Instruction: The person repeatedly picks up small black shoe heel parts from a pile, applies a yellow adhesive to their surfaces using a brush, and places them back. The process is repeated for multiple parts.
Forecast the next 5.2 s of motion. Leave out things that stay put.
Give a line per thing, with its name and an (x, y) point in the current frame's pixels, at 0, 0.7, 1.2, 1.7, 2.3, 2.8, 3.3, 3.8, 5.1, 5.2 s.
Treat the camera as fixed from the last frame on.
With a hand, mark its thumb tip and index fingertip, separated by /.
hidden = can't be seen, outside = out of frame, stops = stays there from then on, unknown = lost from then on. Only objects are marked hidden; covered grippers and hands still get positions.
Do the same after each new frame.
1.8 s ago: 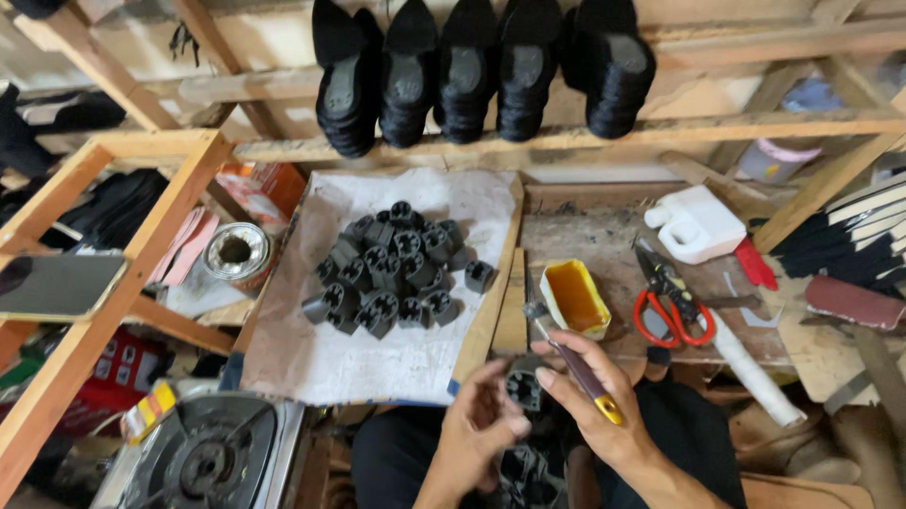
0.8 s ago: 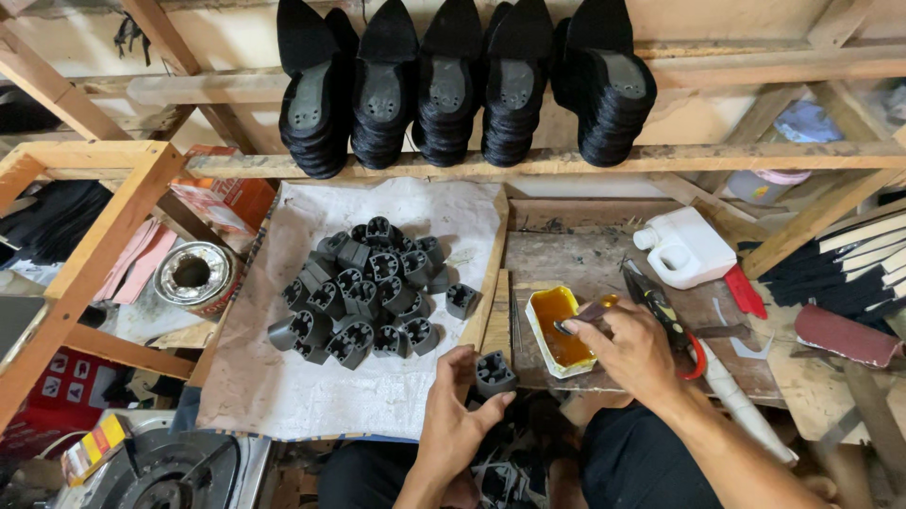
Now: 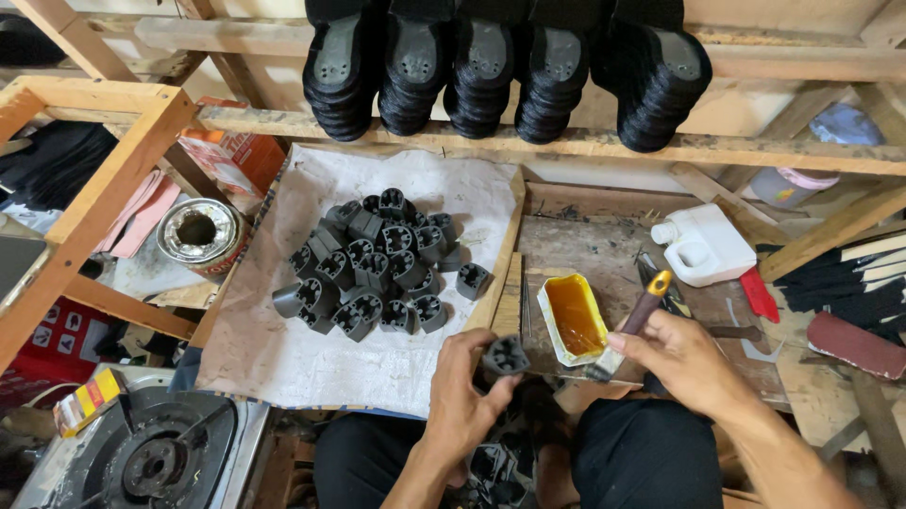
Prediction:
glue brush with purple and yellow handle: (636, 322) (599, 399) (633, 395) (643, 344) (635, 326) (628, 384) (635, 404) (635, 403) hidden hidden
black plastic shoe heel: (505, 358) (526, 381) (528, 383) (503, 385) (505, 395) (534, 412) (522, 399) (528, 414) hidden hidden
left hand: (512, 379)/(485, 329) (535, 412)/(510, 340) (549, 417)/(522, 351) (530, 415)/(496, 361) (524, 429)/(485, 371) (548, 450)/(513, 369) (536, 438)/(501, 374) (549, 456)/(523, 396) (553, 181)/(556, 144) (554, 180)/(554, 145)
right hand: (617, 340)/(615, 337) (581, 417)/(584, 405) (603, 416)/(604, 402) (618, 365)/(622, 354) (618, 342)/(628, 330) (604, 403)/(600, 385) (600, 428)/(601, 412) (594, 420)/(600, 404) unknown

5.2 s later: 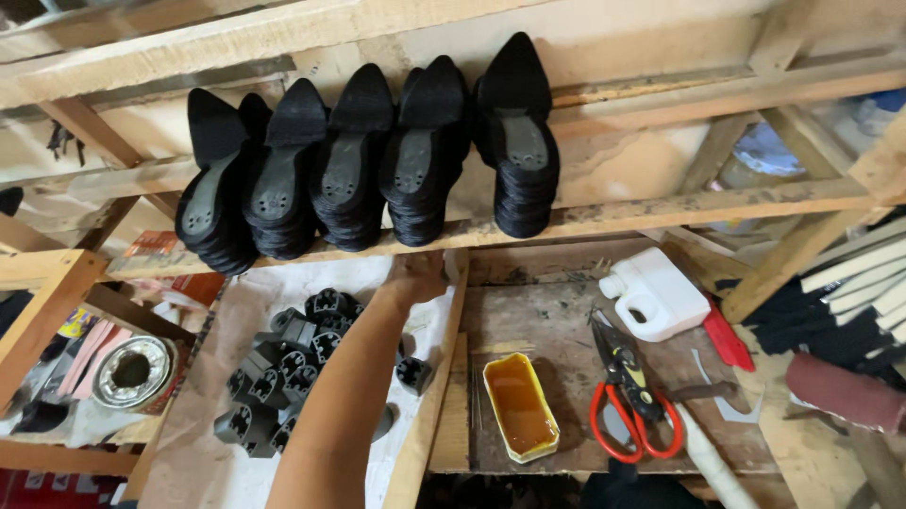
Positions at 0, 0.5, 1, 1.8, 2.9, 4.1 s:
glue brush with purple and yellow handle: hidden hidden outside (490, 485) outside outside
black plastic shoe heel: hidden hidden (377, 318) outside outside outside
left hand: (448, 279)/(445, 240) (390, 317)/(386, 293) (373, 329)/(370, 298) outside outside outside

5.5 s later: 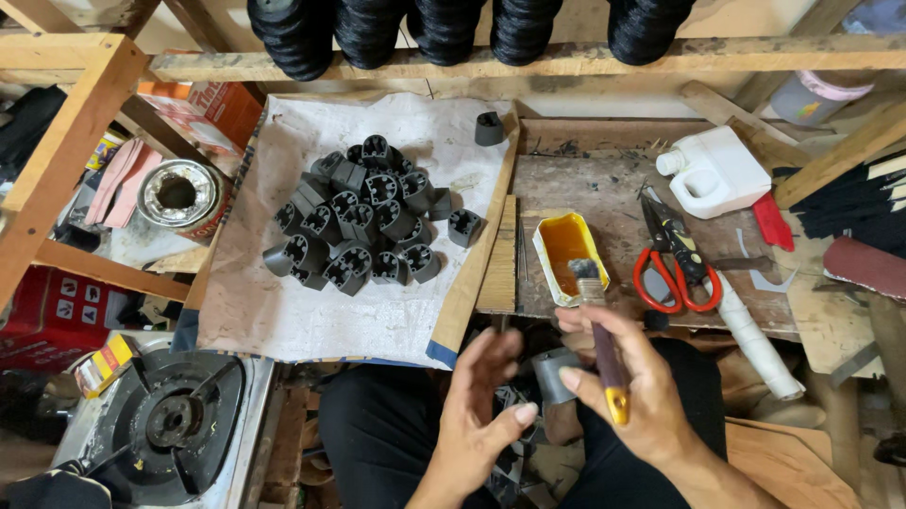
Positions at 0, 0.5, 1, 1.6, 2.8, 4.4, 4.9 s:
glue brush with purple and yellow handle: (603, 346) (633, 277) (621, 256) (638, 270) (608, 339) hidden hidden
black plastic shoe heel: (558, 376) (504, 362) (505, 341) (512, 329) (519, 331) hidden (468, 128)
left hand: (530, 412)/(497, 336) (505, 400)/(466, 332) (498, 377)/(463, 304) (505, 357)/(470, 283) (510, 363)/(476, 291) (512, 89)/(498, 78) (434, 103)/(423, 81)
right hand: (563, 381)/(574, 313) (615, 288)/(613, 262) (596, 269)/(600, 265) (622, 287)/(623, 289) (574, 353)/(577, 339) unknown

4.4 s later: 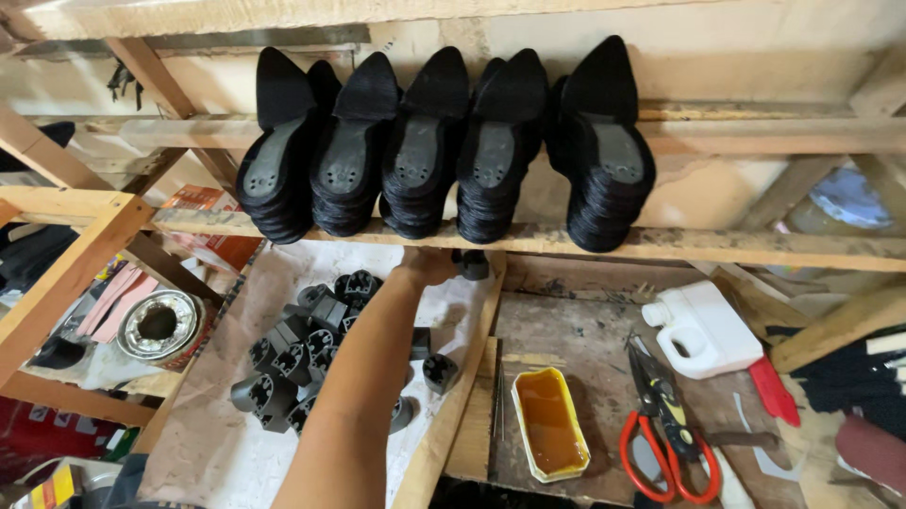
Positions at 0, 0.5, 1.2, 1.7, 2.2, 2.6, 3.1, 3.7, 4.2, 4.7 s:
black plastic shoe heel: hidden hidden (327, 482) outside outside outside outside outside outside outside
left hand: (469, 268)/(458, 252) (380, 286)/(375, 258) (313, 488)/(330, 441) outside outside outside outside outside outside outside

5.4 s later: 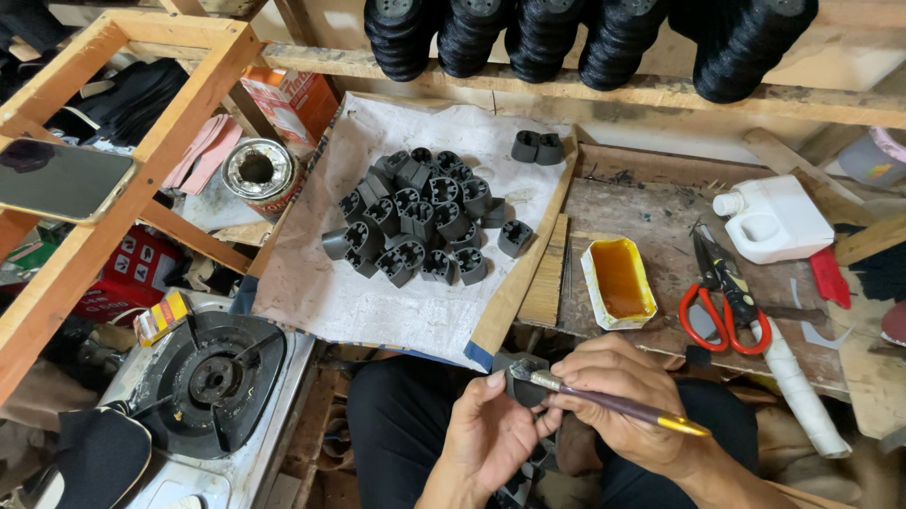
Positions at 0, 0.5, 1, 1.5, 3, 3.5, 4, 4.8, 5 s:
glue brush with purple and yellow handle: (609, 402) (613, 397) (620, 386) (659, 392) hidden hidden hidden (657, 274) (666, 272)
black plastic shoe heel: (522, 379) (516, 370) (522, 376) (485, 287) (496, 136) stops
black plastic shoe heel: hidden hidden hidden hidden hidden hidden (460, 93) (569, 406) (601, 498)
left hand: (497, 374)/(531, 368) (490, 369)/(519, 356) (507, 373)/(532, 362) (508, 294)/(484, 261) (513, 102)/(523, 97) (469, 122)/(489, 123) (474, 93)/(471, 82) (560, 484)/(570, 494) (582, 490)/(579, 499)
right hand: (558, 404)/(574, 375) (565, 402)/(581, 374) (567, 393)/(578, 372) (622, 397)/(629, 388) unknown

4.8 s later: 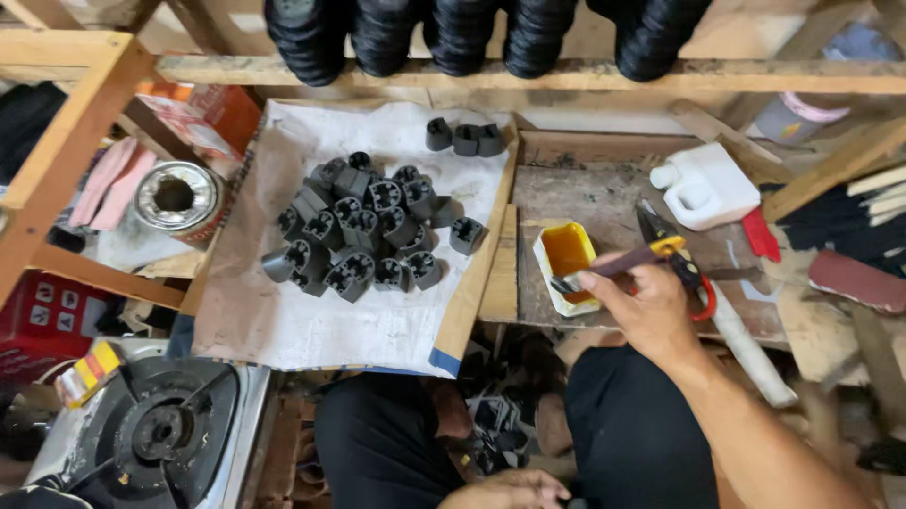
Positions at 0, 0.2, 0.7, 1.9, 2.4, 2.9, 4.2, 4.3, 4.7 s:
glue brush with purple and yellow handle: (620, 264) (628, 261) (609, 255) (630, 333) (629, 361) (631, 394) (638, 335) (641, 318) (605, 265)
black plastic shoe heel: (551, 408) (594, 494) hidden (531, 384) (539, 389) (541, 387) (495, 377) (497, 379) (507, 399)
left hand: (552, 488)/(563, 495) (574, 491)/(572, 499) (591, 486)/(605, 482) (537, 416)/(515, 361) (539, 418)/(519, 362) (542, 418)/(524, 364) (511, 401)/(484, 354) (509, 405)/(482, 357) (501, 415)/(489, 370)
right hand: (589, 279)/(596, 267) (595, 273)/(602, 263) (583, 266)/(594, 257) (590, 358)/(593, 342) (585, 379)/(595, 363) (592, 407)/(599, 387) (606, 352)/(607, 339) (608, 336)/(611, 322) (593, 274)/(600, 269)

